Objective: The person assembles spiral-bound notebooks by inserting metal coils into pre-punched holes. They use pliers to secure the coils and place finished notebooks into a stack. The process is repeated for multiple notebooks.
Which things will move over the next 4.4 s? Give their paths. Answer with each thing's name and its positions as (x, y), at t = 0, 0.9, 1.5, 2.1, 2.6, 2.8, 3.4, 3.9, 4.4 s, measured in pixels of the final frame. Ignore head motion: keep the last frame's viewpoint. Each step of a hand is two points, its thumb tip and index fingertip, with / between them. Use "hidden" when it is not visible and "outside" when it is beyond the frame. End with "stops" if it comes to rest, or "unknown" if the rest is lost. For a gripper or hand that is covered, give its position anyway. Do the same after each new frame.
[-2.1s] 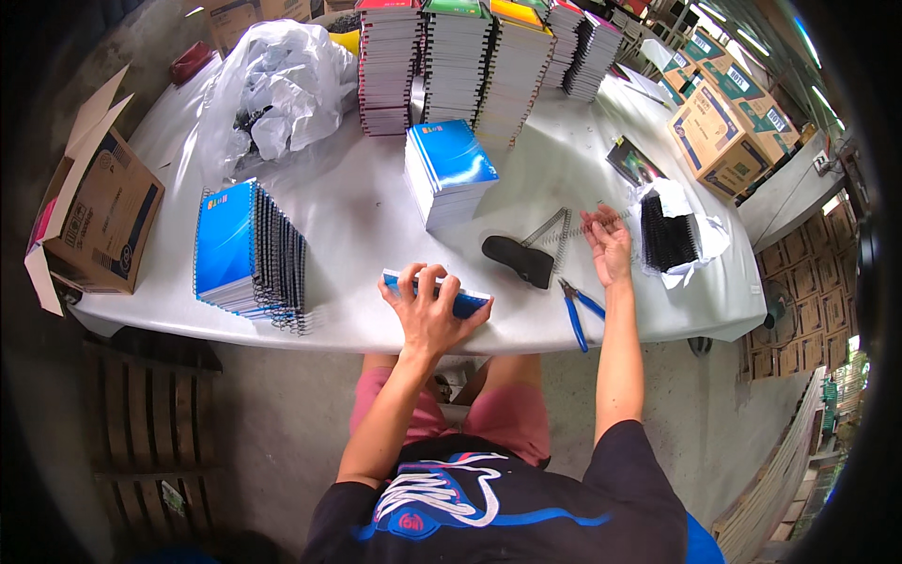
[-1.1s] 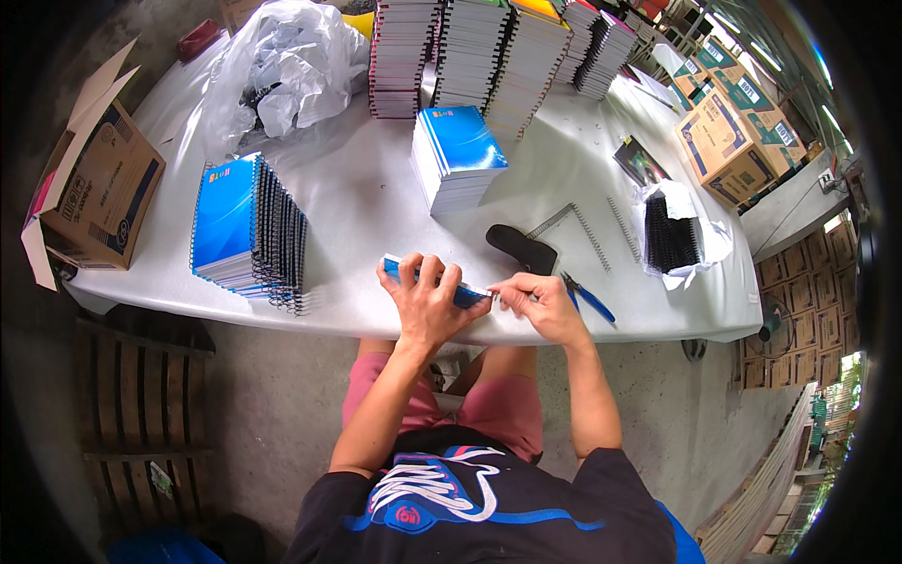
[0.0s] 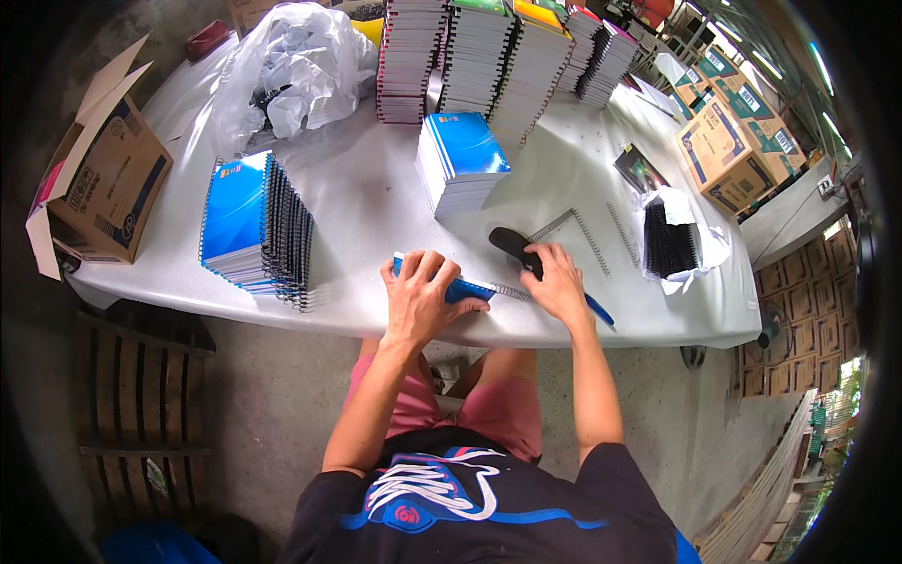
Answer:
blue notebook: (445, 281) (452, 291) (450, 298) (459, 305) (456, 291) (467, 271) (460, 254) (441, 252) (351, 224)
metal spiral coil: (510, 292) (513, 316) (512, 332) (481, 311) (467, 277) (468, 263) (466, 252) (445, 238) (317, 208)
black rubber pad: (516, 248) (495, 272) (494, 310) (473, 273) (479, 254) stops
blue-handled pliers: (595, 306) (595, 306) (595, 306) (595, 306) (595, 306) (575, 303) (484, 321) (532, 309) (574, 301)
left hand: (483, 305)/(454, 279) (482, 312)/(448, 288) (476, 311)/(444, 276) (478, 312)/(424, 262) (434, 280)/(408, 259) (451, 277)/(407, 239) (447, 282)/(388, 244) (419, 269)/(356, 249) (290, 288)/(266, 267)
right hand: (527, 265)/(529, 249) (503, 285)/(490, 273) (499, 292)/(488, 282) (473, 275)/(460, 265) (555, 296)/(574, 261) (567, 318)/(580, 296) (471, 338)/(469, 301) (522, 314)/(530, 289) (407, 204)/(410, 164)

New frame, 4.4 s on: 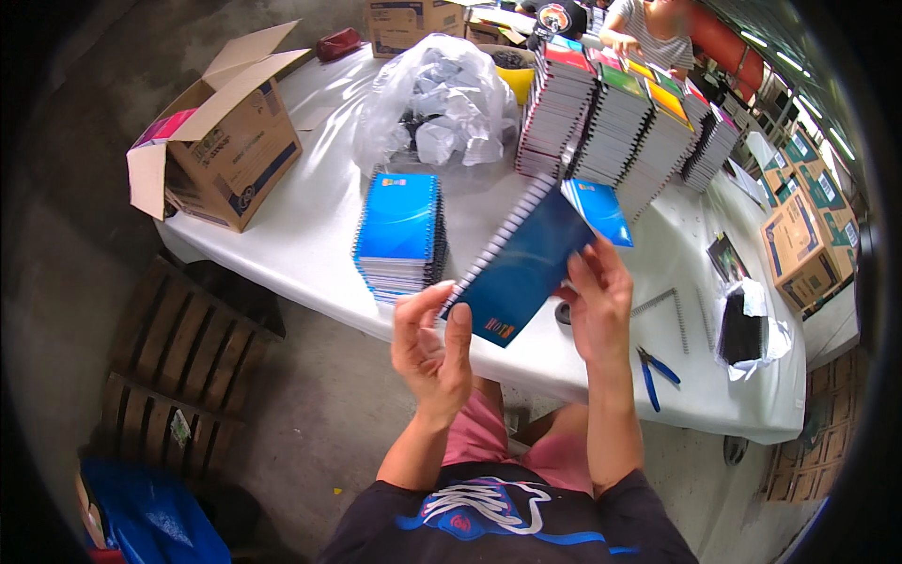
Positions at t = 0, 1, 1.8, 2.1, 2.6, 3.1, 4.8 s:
blue notebook: (519, 264) (394, 216) stops
blue notebook: (602, 211) (596, 213) (606, 254) (542, 334) (552, 344) stops
metal spiral coil: (496, 243) (364, 205) stops
metal spiral coil: (681, 321) (681, 321) (681, 321) (681, 321) (676, 318) (680, 314) (596, 352)
left hand: (460, 305)/(441, 281) (565, 284)/(545, 236) (609, 307)/(594, 236) (551, 354)/(565, 332) (577, 360)/(575, 345) (593, 358)/(571, 337) (584, 359)/(558, 332)
right hand: (568, 259)/(570, 224) (609, 214)/(628, 223) (619, 275)/(628, 253) (596, 352)/(595, 324) (675, 291)/(674, 285) (676, 312)/(671, 305) (591, 347)/(588, 349)

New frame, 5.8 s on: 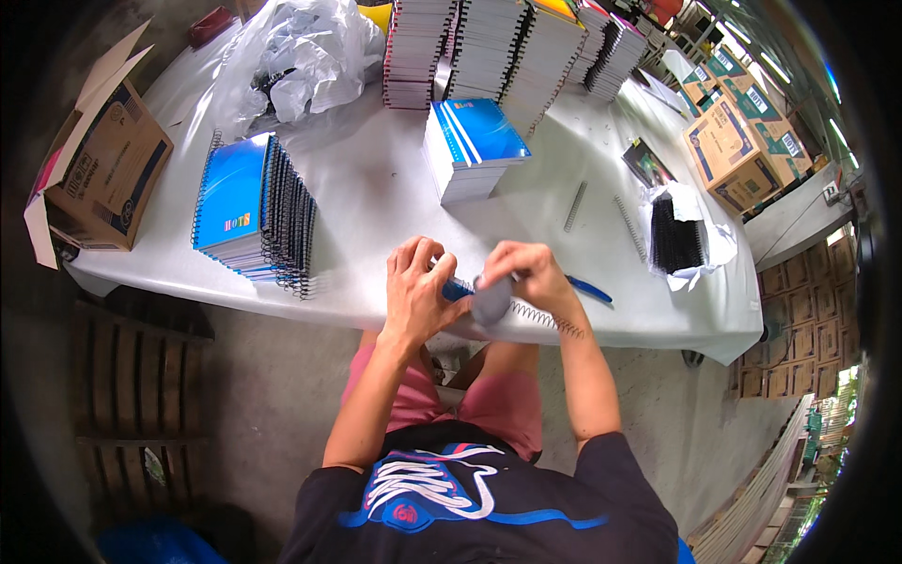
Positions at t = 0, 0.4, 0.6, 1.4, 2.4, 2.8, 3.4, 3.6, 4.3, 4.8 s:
blue notebook: (451, 288) (468, 293) (468, 292) (472, 292) (460, 258) (454, 252) (444, 236) (399, 221) (238, 182) (238, 182)
metal spiral coil: (533, 314) (512, 302) (502, 297) (486, 278) (470, 245) (470, 234) (438, 208) (372, 189) (204, 185) (204, 185)
black rubber pad: (492, 298) (521, 260) (507, 250) (527, 242) stops
blue-handled pliers: (585, 289) (585, 289) (585, 289) (585, 289) (487, 280) (469, 312) (600, 299) stops
left hand: (487, 306)/(449, 276) (482, 303)/(432, 254) (484, 299)/(422, 249) (448, 270)/(430, 255) (440, 262)/(371, 221) (443, 267)/(380, 230) (380, 252)/(364, 231) (315, 272)/(287, 247) (214, 241)/(192, 219) (191, 272)/(159, 254)
right hand: (503, 280)/(488, 271) (501, 276)/(489, 263) (502, 268)/(489, 253) (555, 262)/(572, 225) (473, 303)/(478, 264) (482, 302)/(458, 287) (532, 277)/(547, 246) (443, 216)/(451, 174) (223, 171)/(169, 154) (505, 127)/(530, 132)

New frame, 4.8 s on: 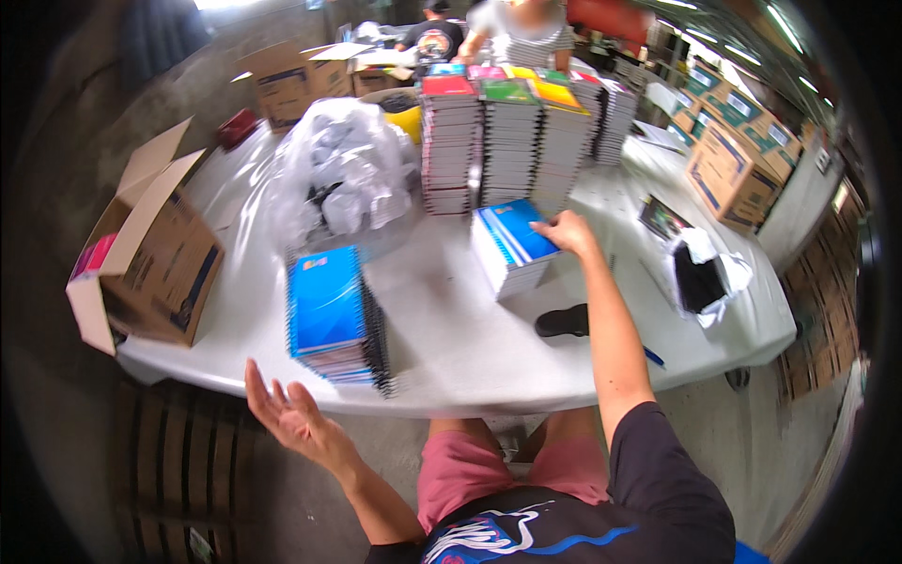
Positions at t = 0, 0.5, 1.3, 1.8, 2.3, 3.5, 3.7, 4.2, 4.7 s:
blue notebook: (524, 228) (509, 358) stops
metal spiral coil: (605, 278) (605, 278) (577, 325) (553, 361) (557, 361) (563, 367) (575, 360) (560, 361) (557, 366)
left hand: (292, 382)/(252, 365) (540, 370)/(527, 334) (546, 370)/(519, 356) (536, 365)/(509, 351) (541, 365)/(508, 352) (552, 370)/(521, 349) (548, 371)/(520, 346) (536, 368)/(519, 350) (531, 372)/(515, 353)
right hand: (530, 222)/(550, 221) (522, 350)/(523, 335) (588, 264)/(593, 239) (555, 366)/(550, 346) (552, 363)/(544, 355) (562, 368)/(557, 359) (574, 356)/(567, 348) (551, 364)/(559, 356) (551, 358)/(556, 362)

